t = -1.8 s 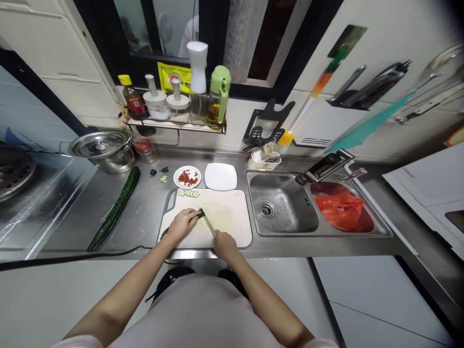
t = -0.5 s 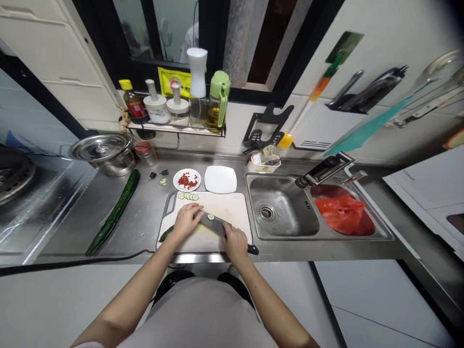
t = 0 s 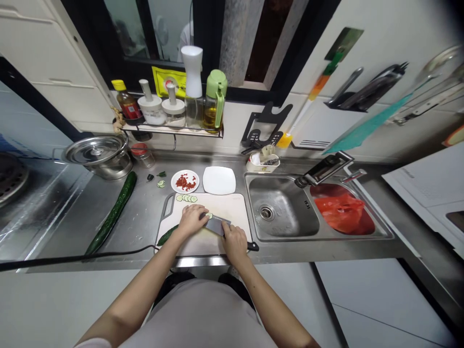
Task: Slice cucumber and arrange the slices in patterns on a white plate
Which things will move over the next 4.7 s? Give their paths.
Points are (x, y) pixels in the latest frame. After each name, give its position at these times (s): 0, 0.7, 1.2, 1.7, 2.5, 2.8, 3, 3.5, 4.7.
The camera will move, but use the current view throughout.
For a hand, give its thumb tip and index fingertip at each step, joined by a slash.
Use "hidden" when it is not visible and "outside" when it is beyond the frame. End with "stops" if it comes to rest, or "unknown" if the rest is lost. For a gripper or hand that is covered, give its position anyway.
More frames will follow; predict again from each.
kitchen knife with black handle: (223, 227) (225, 226) (226, 225) (226, 225) (224, 227) (223, 227) (220, 226) (217, 229) (209, 227)
thin cucumber slice: (209, 215) (196, 199) stops
left hand: (209, 215)/(209, 213) (194, 199)/(193, 197) (195, 198)/(195, 199) (193, 200)/(196, 199) (191, 212)/(193, 211) (192, 219)/(193, 219) (194, 220)/(195, 218) stops
right hand: (224, 235)/(223, 222) (230, 235)/(229, 222) (230, 234)/(229, 222) (231, 234)/(228, 223) (229, 234)/(227, 224) (226, 234)/(224, 229) (223, 232)/(222, 226) (221, 233)/(220, 230) (213, 233)/(212, 233)

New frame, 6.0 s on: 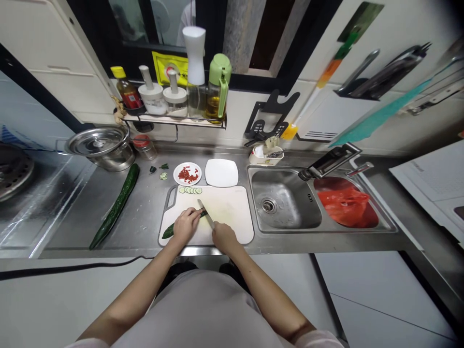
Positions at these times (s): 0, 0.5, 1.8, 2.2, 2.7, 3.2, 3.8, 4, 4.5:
kitchen knife with black handle: (211, 223) (208, 219) (205, 214) (207, 220) (207, 219) (205, 214) (212, 226) (211, 225) (205, 215)
right hand: (217, 230)/(214, 229) (213, 226)/(211, 224) (209, 222)/(207, 219) (213, 228)/(211, 226) (214, 228)/(211, 227) (209, 222)/(207, 220) (218, 235)/(215, 234) (217, 234)/(214, 233) (211, 224)/(208, 222)

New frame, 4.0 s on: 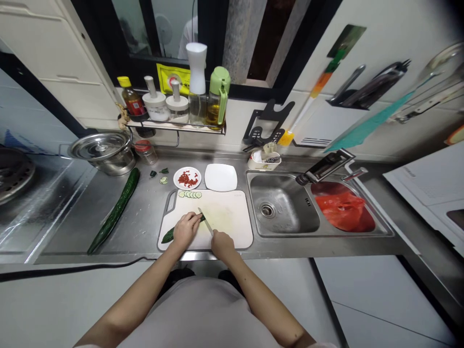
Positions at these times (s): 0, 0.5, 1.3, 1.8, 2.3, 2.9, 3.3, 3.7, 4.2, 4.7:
kitchen knife with black handle: (210, 229) (205, 219) (219, 230) (224, 225) (225, 226) (231, 226) (232, 226) (233, 225) (230, 224) (226, 223)
thin cucumber slice: hidden hidden hidden (212, 212) (212, 213) (203, 202) (201, 195) stops
left hand: (199, 220)/(202, 215) (199, 220)/(202, 215) (199, 219)/(201, 214) (196, 209)/(198, 203) (211, 213)/(211, 210) (200, 200)/(199, 201) (198, 195)/(198, 194) (199, 193)/(199, 194) (195, 198)/(196, 197) (199, 217)/(199, 216)
right hand: (216, 238)/(214, 237) (210, 228)/(208, 226) (225, 235)/(223, 236) (227, 233)/(227, 220) (227, 234)/(227, 219) (235, 236)/(235, 222) (236, 236)/(237, 224) (237, 235)/(237, 224) (234, 234)/(234, 222) (230, 231)/(228, 226)

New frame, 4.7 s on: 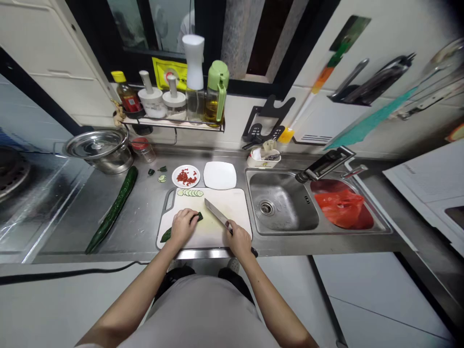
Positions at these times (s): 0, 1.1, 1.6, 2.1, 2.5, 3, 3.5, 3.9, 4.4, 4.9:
kitchen knife with black handle: (225, 221) (209, 221) (209, 223) (214, 231) (210, 226) (204, 216) (209, 225) (204, 217) (208, 225) (204, 219)
right hand: (229, 230)/(227, 225) (212, 226)/(212, 226) (213, 229)/(212, 229) (219, 238)/(217, 239) (215, 233)/(214, 233) (208, 222)/(206, 220) (215, 234)/(213, 232) (209, 225)/(207, 224) (214, 233)/(212, 232) (210, 227)/(207, 226)

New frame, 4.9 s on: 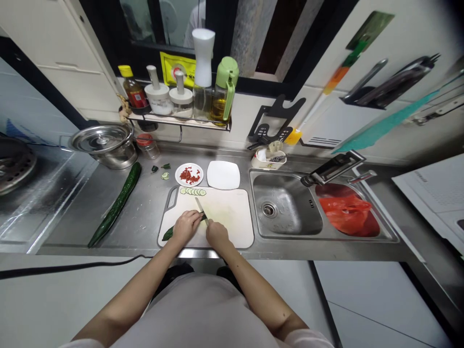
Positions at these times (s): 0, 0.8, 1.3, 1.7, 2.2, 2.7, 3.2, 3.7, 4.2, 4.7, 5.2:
kitchen knife with black handle: (206, 218) (212, 231) (207, 220) (203, 213) (208, 223) (220, 226) (221, 226) (221, 224) (221, 222) (230, 221) (230, 221)
thin cucumber slice: hidden hidden hidden hidden hidden (212, 216) (208, 214) (208, 213) (208, 210) (204, 194) (206, 193)
left hand: (201, 218)/(203, 216) (201, 218)/(204, 217) (201, 218)/(203, 217) (201, 218)/(203, 217) (201, 218)/(204, 217) (199, 215)/(199, 212) (207, 217)/(206, 209) (207, 214)/(207, 208) (207, 208)/(207, 208) (203, 193)/(201, 193) (204, 192)/(204, 193)
right hand: (211, 227)/(209, 225) (218, 240)/(215, 238) (212, 228)/(210, 227) (207, 219)/(205, 218) (214, 232)/(212, 230) (226, 232)/(222, 230) (224, 228)/(222, 219) (223, 226)/(221, 216) (224, 226)/(222, 215) (234, 229)/(233, 217) (234, 230)/(234, 219)

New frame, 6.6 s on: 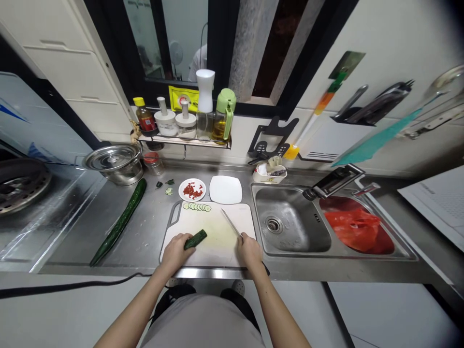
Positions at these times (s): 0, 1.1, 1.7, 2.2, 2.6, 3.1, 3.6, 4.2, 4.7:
kitchen knife with black handle: (239, 234) (238, 232) (237, 231) (238, 233) (238, 232) (237, 232) (222, 247) stops
cut half cucumber: (187, 246) (151, 207) stops
thin cucumber slice: (209, 209) (209, 209) (209, 209) (208, 208) (206, 212) (200, 227) stops
left hand: (192, 248)/(193, 239) (160, 203)/(152, 198) (183, 203)/(181, 196) (208, 210)/(211, 207) (204, 212)/(205, 209) (198, 227)/(197, 228) (193, 229)/(195, 226) stops
right hand: (242, 237)/(241, 239) (240, 236)/(241, 239) (240, 236)/(240, 238) (241, 237)/(241, 239) (241, 237)/(240, 239) (240, 236)/(240, 238) (227, 253)/(227, 254) stops

